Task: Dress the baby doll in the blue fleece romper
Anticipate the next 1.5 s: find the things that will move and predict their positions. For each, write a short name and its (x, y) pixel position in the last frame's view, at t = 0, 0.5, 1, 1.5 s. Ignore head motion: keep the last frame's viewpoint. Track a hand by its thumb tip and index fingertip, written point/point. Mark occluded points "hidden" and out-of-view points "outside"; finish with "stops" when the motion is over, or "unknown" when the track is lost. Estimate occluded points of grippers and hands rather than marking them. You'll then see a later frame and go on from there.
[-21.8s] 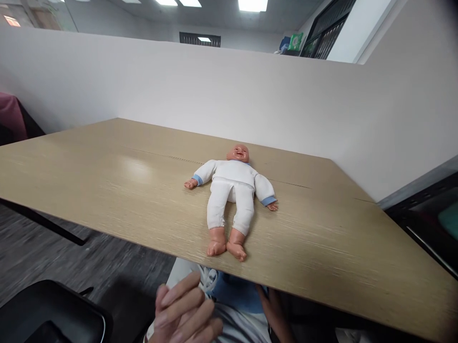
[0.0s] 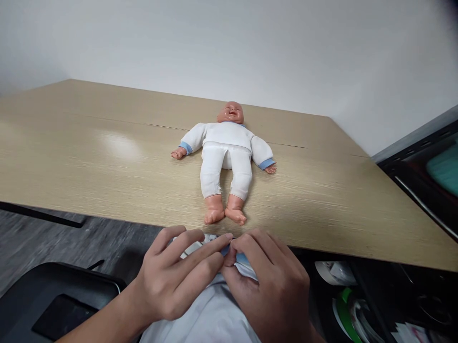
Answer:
left hand: (208, 265)/(218, 258) (208, 254)/(211, 269) (200, 293)/(186, 318) (198, 300)/(186, 321)
right hand: (240, 243)/(236, 264) (245, 253)/(243, 257) (242, 286)/(248, 288) (237, 283)/(249, 291)

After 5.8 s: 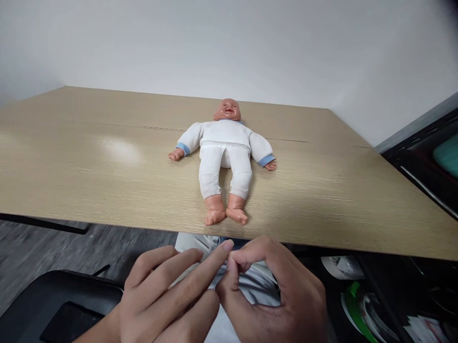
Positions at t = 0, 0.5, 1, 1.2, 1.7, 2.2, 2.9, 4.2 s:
right hand: (239, 261)/(239, 276) (241, 257)/(241, 274) (245, 257)/(246, 263) (251, 264)/(247, 263) (250, 279)/(250, 276) (253, 278)/(245, 273) (248, 264)/(242, 260) (248, 264)/(244, 277)

